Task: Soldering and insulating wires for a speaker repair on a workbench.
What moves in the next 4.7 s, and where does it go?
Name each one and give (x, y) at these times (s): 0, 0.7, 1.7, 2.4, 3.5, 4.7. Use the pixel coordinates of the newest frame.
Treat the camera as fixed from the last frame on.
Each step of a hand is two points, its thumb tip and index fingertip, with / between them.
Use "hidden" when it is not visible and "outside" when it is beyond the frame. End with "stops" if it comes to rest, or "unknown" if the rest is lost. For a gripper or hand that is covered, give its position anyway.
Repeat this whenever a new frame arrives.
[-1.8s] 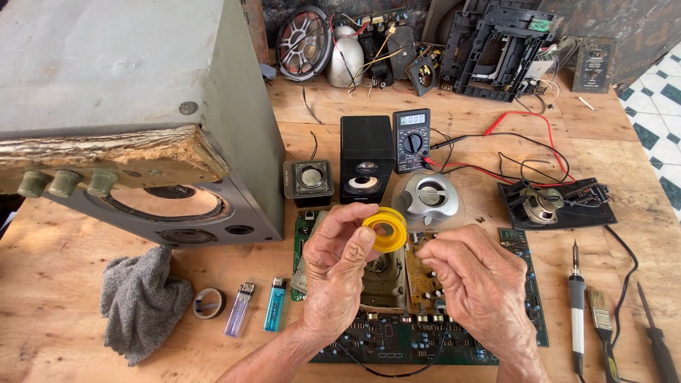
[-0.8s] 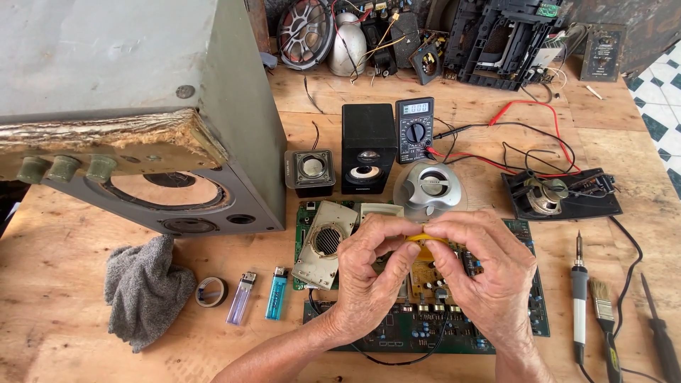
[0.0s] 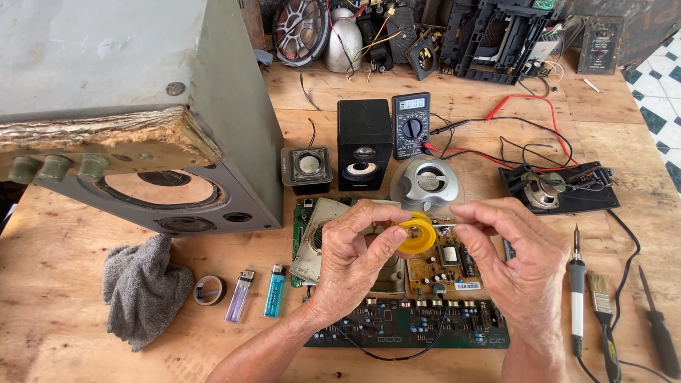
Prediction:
yellow solder wire spool: (416, 234) (409, 237) (366, 242) (342, 254) (334, 247) (337, 252)
grey and white soldering iron: (577, 289) (577, 289) (577, 289) (577, 289) (635, 286) (609, 253)
left hand: (401, 233)/(410, 218) (394, 240)/(404, 227) (356, 256)/(358, 239) (333, 265)/(332, 251) (328, 256)/(329, 245) (332, 266)/(336, 255)
right hand: (459, 220)/(459, 207) (477, 238)/(481, 212) (555, 210)/(560, 212) (600, 338)/(602, 340) (657, 336)/(648, 323) (670, 263)/(635, 253)

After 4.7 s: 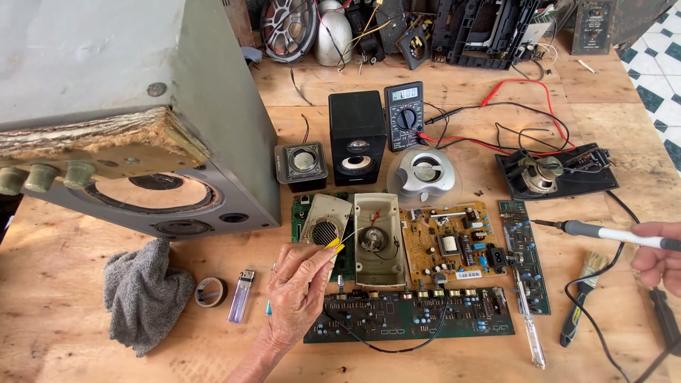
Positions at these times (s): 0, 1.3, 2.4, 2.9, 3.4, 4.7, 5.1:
yellow solder wire spool: (334, 246) (332, 257) (340, 288) (218, 257) (240, 251) (244, 245) (244, 245)
grey and white soldering iron: (606, 233) (602, 246) (579, 289) (599, 272) hidden hidden hidden
grey cloth: (146, 294) (146, 294) (146, 294) (146, 294) (146, 294) (120, 284) (125, 303)
left hand: (329, 260)/(333, 248) (325, 263)/(334, 258) (336, 307)/(343, 292) (221, 274)/(224, 264) (239, 270)/(252, 255) (99, 301)/(103, 287) (173, 296)/(148, 278)
right hand: (669, 240)/(634, 232) (603, 232)/(598, 235) (603, 325)/(567, 295) (598, 302)/(593, 279) unknown

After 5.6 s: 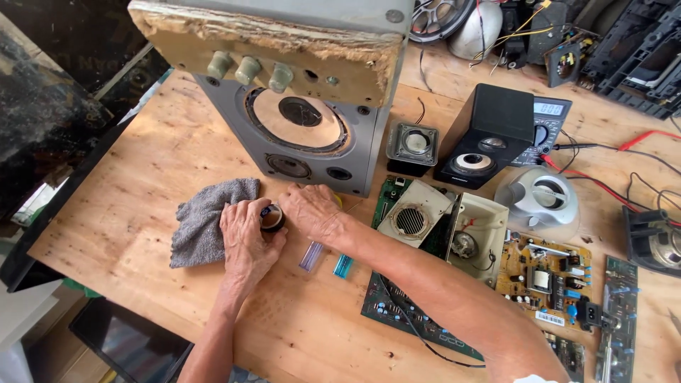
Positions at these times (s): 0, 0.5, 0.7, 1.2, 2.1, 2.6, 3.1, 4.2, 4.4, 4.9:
purple lighter: (312, 255) (312, 255) (312, 255) (323, 239) (500, 178) (532, 206) (521, 222) (493, 220) (494, 221) (489, 214)
short translucent grey glue stick: hidden hidden hidden (401, 248) (528, 200) (574, 216) (557, 211) (537, 209) (526, 209) (519, 207)
left hand: (285, 239)/(267, 202) (290, 235)/(280, 203) (293, 230)/(282, 210) (324, 241)/(320, 236) (498, 180)/(504, 172) (519, 215)/(536, 199) (511, 209)/(535, 225) (509, 222)/(483, 241) (503, 227)/(478, 238) (496, 225)/(512, 223)
right hand: (299, 214)/(294, 208) (295, 211)/(296, 200) (310, 220)/(307, 211) (416, 248)/(409, 243) (552, 205)/(544, 192) (599, 221)/(602, 214) (586, 211)/(579, 204) (564, 207)/(555, 205) (552, 207)/(545, 205) (544, 205)/(538, 202)

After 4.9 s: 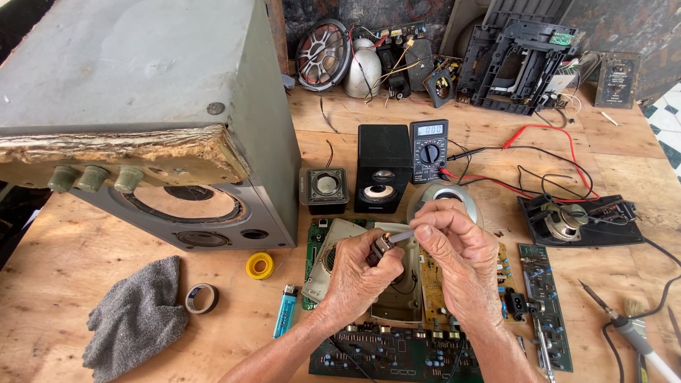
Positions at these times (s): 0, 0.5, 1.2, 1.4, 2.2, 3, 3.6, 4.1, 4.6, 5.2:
purple lighter: (380, 249) (382, 247) (381, 246) (383, 248) (258, 306) (245, 321) stops
short translucent grey glue stick: (402, 236) (404, 230) (404, 229) (397, 237) (404, 257) (430, 253) (412, 258) (399, 262) (403, 269) (400, 280)
open beige speaker housing with driver: (400, 281) (400, 281) (400, 281) (400, 281) (400, 281) (404, 273) (398, 264) (396, 273) stops
left hand: (395, 254)/(408, 249) (395, 252)/(391, 260) (396, 249)/(402, 254) (400, 251)/(399, 256) (270, 311)/(249, 295) (389, 292)/(389, 274) (427, 351)/(394, 306) (401, 322)/(402, 309) (404, 326)/(405, 308) (406, 330)/(408, 310)
right hand: (421, 230)/(417, 228) (420, 228)/(415, 220) (418, 225)/(416, 219) (414, 228)/(410, 222) (407, 249)/(410, 253) (437, 242)/(435, 249) (407, 247)/(412, 251) (400, 252)/(405, 254) (408, 262)/(409, 260) (408, 277)/(409, 278)

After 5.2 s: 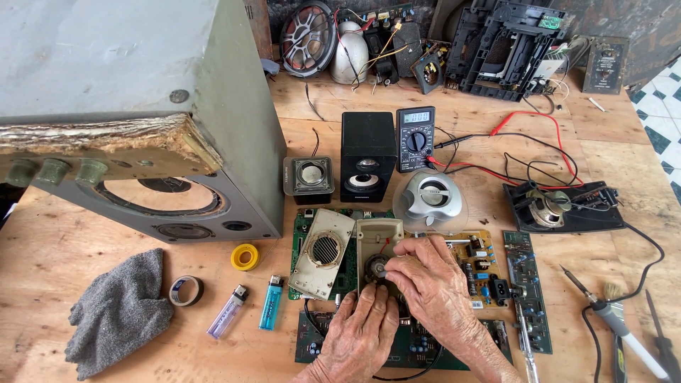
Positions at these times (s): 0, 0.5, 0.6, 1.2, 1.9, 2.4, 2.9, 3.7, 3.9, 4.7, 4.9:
left hand: (389, 317)/(391, 297) (378, 325)/(387, 310) (378, 330)/(386, 309) (369, 321)/(385, 312) (370, 317)/(373, 307) (369, 318)/(373, 312) stops
right hand: (390, 265)/(391, 265) (392, 267)/(393, 266) (389, 268)/(391, 268) (386, 274)/(388, 274) (388, 279)/(393, 280) (393, 277)/(395, 280) (390, 278)/(390, 280) (386, 278)/(389, 279) (385, 280)/(389, 280) (387, 287)/(391, 285) (380, 283)/(382, 282)

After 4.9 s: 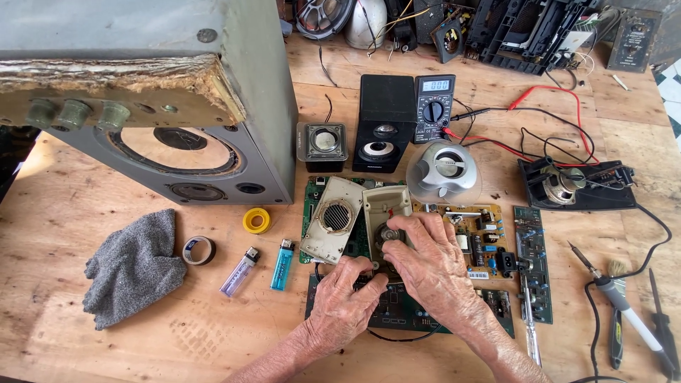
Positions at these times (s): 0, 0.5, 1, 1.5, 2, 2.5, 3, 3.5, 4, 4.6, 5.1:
right hand: (391, 249)/(394, 248) (384, 238)/(387, 238) (383, 241)/(386, 241) (387, 244)/(390, 246) (395, 247)/(400, 247) (400, 248)/(406, 248) (403, 251)/(411, 251) (400, 234)/(414, 239) (396, 239)/(398, 237) (388, 243)/(385, 246) (384, 239)/(383, 241)

